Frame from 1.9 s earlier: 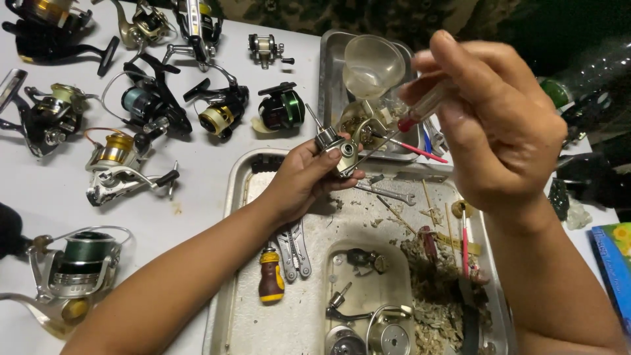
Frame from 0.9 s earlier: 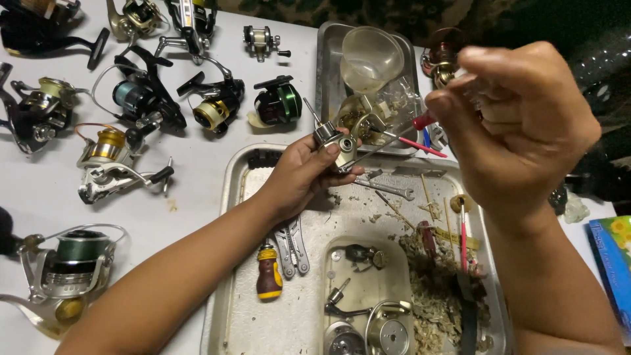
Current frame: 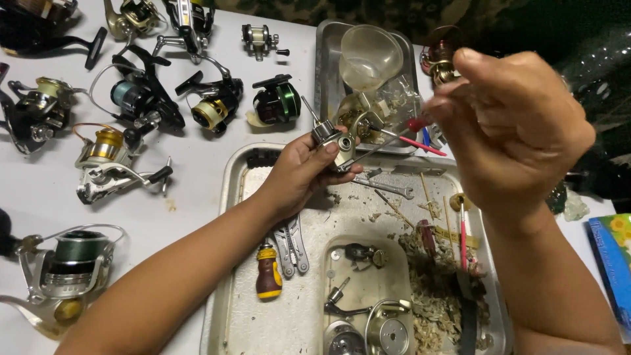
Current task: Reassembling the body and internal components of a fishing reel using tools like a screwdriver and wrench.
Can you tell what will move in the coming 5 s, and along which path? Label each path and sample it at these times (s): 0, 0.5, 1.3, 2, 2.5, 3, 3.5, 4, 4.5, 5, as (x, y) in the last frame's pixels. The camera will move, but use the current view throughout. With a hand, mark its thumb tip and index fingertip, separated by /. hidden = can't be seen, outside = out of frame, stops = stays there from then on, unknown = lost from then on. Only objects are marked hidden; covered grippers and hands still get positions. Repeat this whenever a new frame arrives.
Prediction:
silver fishing reel body: (338, 145) (339, 145) (341, 147) (346, 149) (344, 146) (345, 149) (349, 154) (349, 154) (350, 155) (346, 151)
long screwdriver with clear and red handle: (408, 128) (408, 126) (413, 134) (432, 159) (449, 174) (477, 176) (464, 174) (457, 175) stops
left hand: (336, 150)/(346, 132) (336, 151)/(346, 131) (337, 153)/(347, 133) (347, 161)/(353, 135) (346, 161)/(348, 134) (351, 166)/(350, 138) (356, 177)/(355, 148) (357, 179)/(358, 150) (358, 179)/(359, 149) (355, 177)/(354, 142)
right hand: (432, 101)/(467, 60) (462, 105)/(456, 51) (424, 116)/(458, 73) (471, 161)/(505, 122) (484, 184)/(514, 166) (527, 185)/(505, 174) (510, 186)/(544, 166) (501, 188)/(532, 171) (501, 191)/(534, 174) (487, 186)/(516, 182)

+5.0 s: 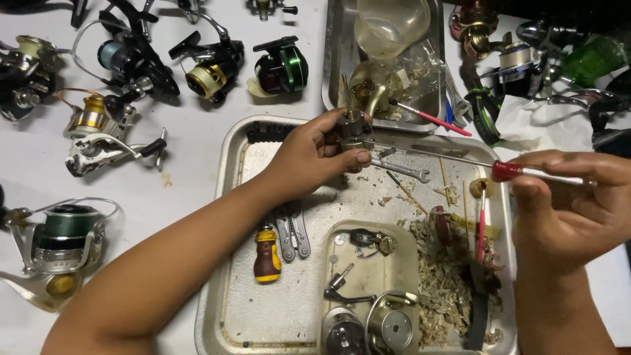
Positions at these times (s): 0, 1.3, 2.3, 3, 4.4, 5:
long screwdriver with clear and red handle: (483, 166) (475, 165) (481, 166) (489, 169) (484, 175) (468, 182)
left hand: (366, 159)/(366, 118) (364, 158)/(355, 109) (365, 163)/(364, 121) (366, 169)/(366, 110) (369, 172)/(369, 113) (366, 162)/(368, 111)
right hand: (521, 176)/(558, 173) (496, 163)/(492, 169) (496, 170)/(505, 164) (511, 176)/(519, 170) (502, 190)/(507, 161) (480, 201)/(484, 175)

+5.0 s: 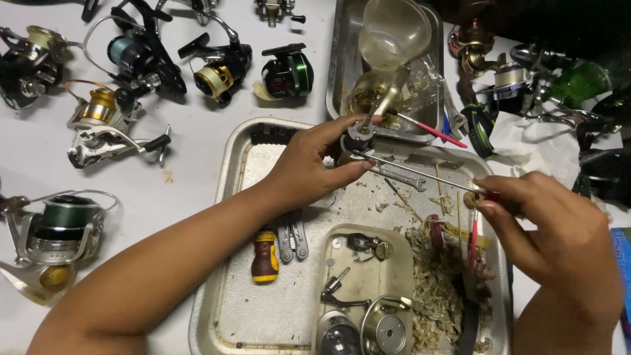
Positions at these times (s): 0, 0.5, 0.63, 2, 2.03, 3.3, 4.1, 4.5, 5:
silver fishing reel body: (362, 136) (348, 132) (345, 131) (321, 122) (320, 123) (328, 131) (327, 138) (309, 127) (317, 137)
long screwdriver with clear and red handle: (467, 189) (431, 205) (419, 210) (403, 206) (403, 206) (395, 205) (391, 212) (422, 204) (425, 196)
left hand: (371, 166)/(376, 118) (372, 158)/(356, 123) (370, 151)/(352, 98) (359, 140)/(343, 84) (358, 139)/(344, 87) (356, 137)/(348, 133) (351, 145)/(348, 136) (348, 135)/(342, 99) (358, 156)/(351, 93)
right hand: (479, 208)/(483, 184) (436, 224)/(442, 203) (429, 228)/(431, 211) (418, 224)/(413, 206) (418, 223)/(414, 205) (412, 228)/(401, 203) (407, 236)/(395, 209) (433, 229)/(427, 203) (431, 218)/(432, 195)

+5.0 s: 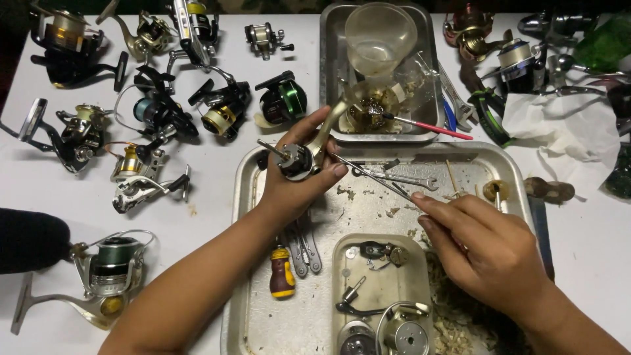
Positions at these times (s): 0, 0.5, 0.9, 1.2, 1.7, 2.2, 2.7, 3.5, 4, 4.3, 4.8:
silver fishing reel body: (303, 158) (306, 162) (306, 165) (309, 164) (316, 170) (313, 166) (306, 164) (307, 163) (310, 165) (316, 172) (317, 167)
long screwdriver with clear and red handle: (413, 199) (405, 202) (406, 205) (405, 200) (422, 211) (416, 206) (418, 202) (419, 204) (419, 204) (422, 212) (421, 206)
left hand: (343, 169)/(329, 111) (348, 175)/(332, 113) (348, 176)/(331, 113) (347, 174)/(330, 112) (355, 178)/(337, 117) (350, 172)/(328, 111) (345, 167)/(321, 109) (343, 167)/(329, 114) (345, 169)/(331, 115) (354, 180)/(343, 122) (353, 176)/(339, 115)
right hand: (423, 221)/(419, 198) (418, 222)/(410, 200) (415, 222)/(409, 200) (417, 218)/(409, 199) (424, 227)/(429, 203) (424, 222)/(425, 206) (428, 219)/(431, 200) (428, 215)/(429, 200) (430, 214)/(428, 196) (437, 210)/(414, 215) (430, 218)/(426, 202)

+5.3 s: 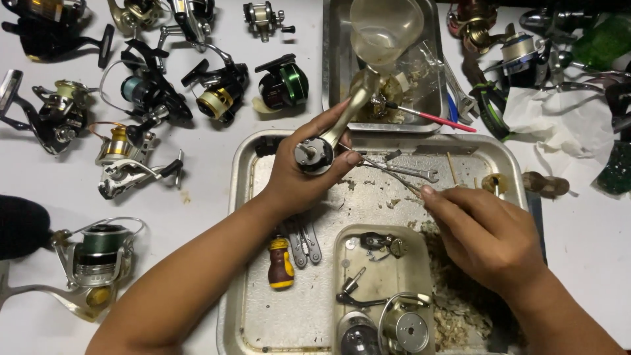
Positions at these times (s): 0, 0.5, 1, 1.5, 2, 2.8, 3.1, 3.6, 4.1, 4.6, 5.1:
silver fishing reel body: (317, 152) (326, 159) (322, 154) (317, 149) (317, 151) (312, 147) (313, 149) (315, 149) (320, 156) (324, 161) (327, 165)
long screwdriver with clear and red handle: (422, 193) (417, 198) (420, 204) (415, 197) (413, 198) (412, 195) (418, 199) (419, 196) (418, 201) (415, 205) (417, 207)
left hand: (355, 158)/(349, 102) (363, 166)/(358, 109) (359, 162)/(356, 107) (353, 152)/(345, 96) (354, 153)/(349, 102) (349, 147)/(339, 97) (351, 149)/(343, 99) (352, 154)/(341, 98) (356, 161)/(351, 105) (361, 169)/(358, 114) (363, 171)/(360, 118)
right hand: (433, 209)/(428, 192) (427, 214)/(418, 198) (412, 226)/(414, 193) (422, 220)/(416, 196) (418, 215)/(414, 196) (416, 216)/(414, 195) (415, 227)/(419, 190) (423, 213)/(425, 195) (425, 220)/(413, 193) (429, 226)/(412, 198) (430, 225)/(411, 199)

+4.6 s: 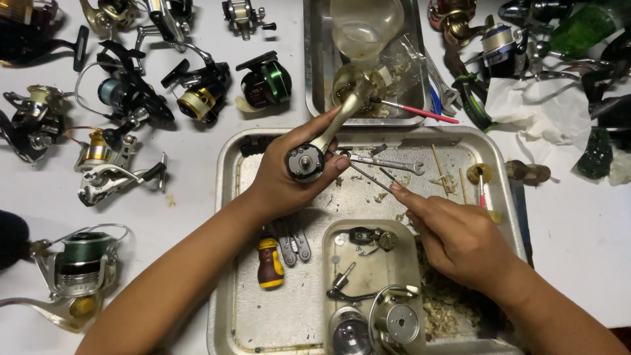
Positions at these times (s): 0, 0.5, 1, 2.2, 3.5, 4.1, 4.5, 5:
silver fishing reel body: (309, 159) (312, 163) (301, 137) (301, 129) (306, 143) (305, 146) (298, 127) (312, 131)
long screwdriver with clear and red handle: (402, 198) (403, 201) (411, 191) (388, 199) (376, 213) (378, 211) (395, 204) (398, 191)
left hand: (346, 164)/(341, 110) (348, 167)/(343, 114) (340, 149)/(329, 94) (332, 132)/(324, 94) (336, 141)/(327, 97) (336, 142)/(324, 96) (330, 127)/(312, 82) (346, 139)/(334, 90)
right hand: (417, 219)/(398, 192) (417, 218)/(398, 192) (420, 208)/(409, 179) (398, 203)/(385, 192) (382, 223)/(364, 200) (383, 223)/(367, 200) (394, 217)/(381, 189) (410, 199)/(396, 185)

